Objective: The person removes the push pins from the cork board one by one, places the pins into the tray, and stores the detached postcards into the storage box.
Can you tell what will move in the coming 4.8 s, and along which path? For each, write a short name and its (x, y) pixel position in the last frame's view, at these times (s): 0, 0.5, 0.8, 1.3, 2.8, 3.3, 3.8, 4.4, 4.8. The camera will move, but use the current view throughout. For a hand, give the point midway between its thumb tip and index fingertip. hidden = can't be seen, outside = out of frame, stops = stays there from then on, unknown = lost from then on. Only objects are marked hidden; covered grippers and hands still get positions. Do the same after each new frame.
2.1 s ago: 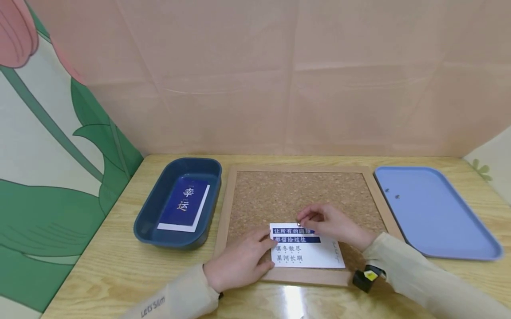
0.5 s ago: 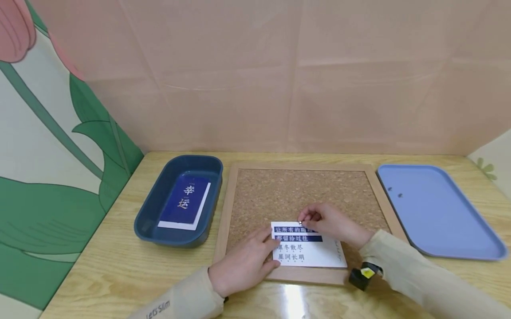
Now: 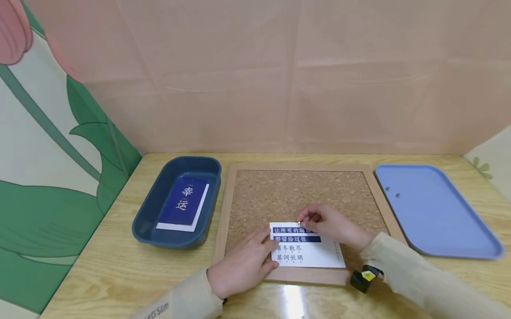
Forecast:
metal push pin: (299, 222) (302, 221) (304, 221) (308, 221) (343, 210) (355, 210) (370, 207) (389, 205) (403, 205)
right hand: (310, 224) (309, 226) (313, 221) (318, 217) (353, 207) (364, 206) (379, 204) (399, 202) (414, 202)

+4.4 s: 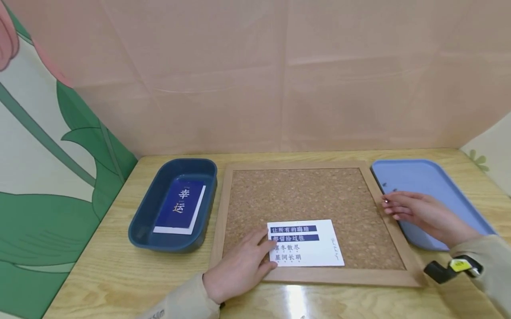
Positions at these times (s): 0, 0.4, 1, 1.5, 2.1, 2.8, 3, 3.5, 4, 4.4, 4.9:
metal push pin: (386, 201) (400, 201) (404, 207) (404, 209) stops
right hand: (396, 198) (411, 197) (410, 205) (412, 206) (411, 208) (397, 195) (387, 197) (370, 205) (359, 212) (351, 216) (343, 220)

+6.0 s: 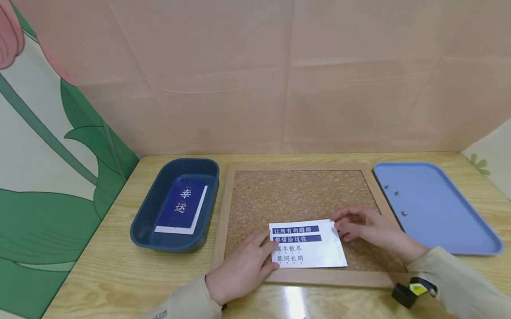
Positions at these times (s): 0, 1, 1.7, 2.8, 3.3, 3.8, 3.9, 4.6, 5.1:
left hand: (288, 254) (288, 255) (282, 250) (232, 219) (210, 212) (191, 210) (188, 209) (165, 205) (158, 204)
right hand: (342, 222) (337, 230) stops

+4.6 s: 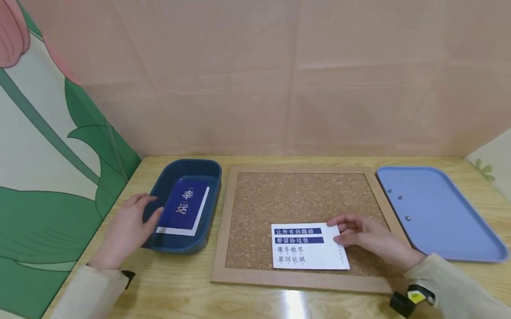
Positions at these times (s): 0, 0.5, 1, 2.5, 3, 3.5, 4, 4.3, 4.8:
white postcard with blue text stripes: (310, 245) (310, 245) (310, 245) (305, 241) (303, 241) (302, 239) stops
left hand: (167, 204) (159, 204) (158, 203) (153, 205) (169, 203) (188, 215) (198, 219) (204, 226) (215, 234)

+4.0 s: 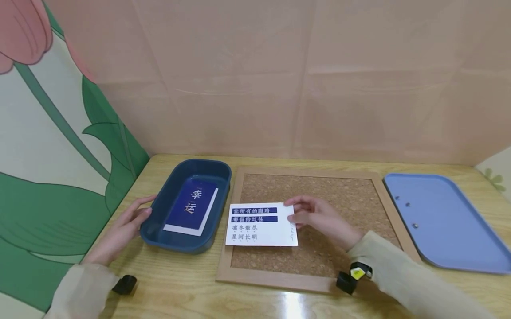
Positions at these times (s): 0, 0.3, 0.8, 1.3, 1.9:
left hand: (162, 201) (167, 208) (179, 217) (194, 218) (209, 217)

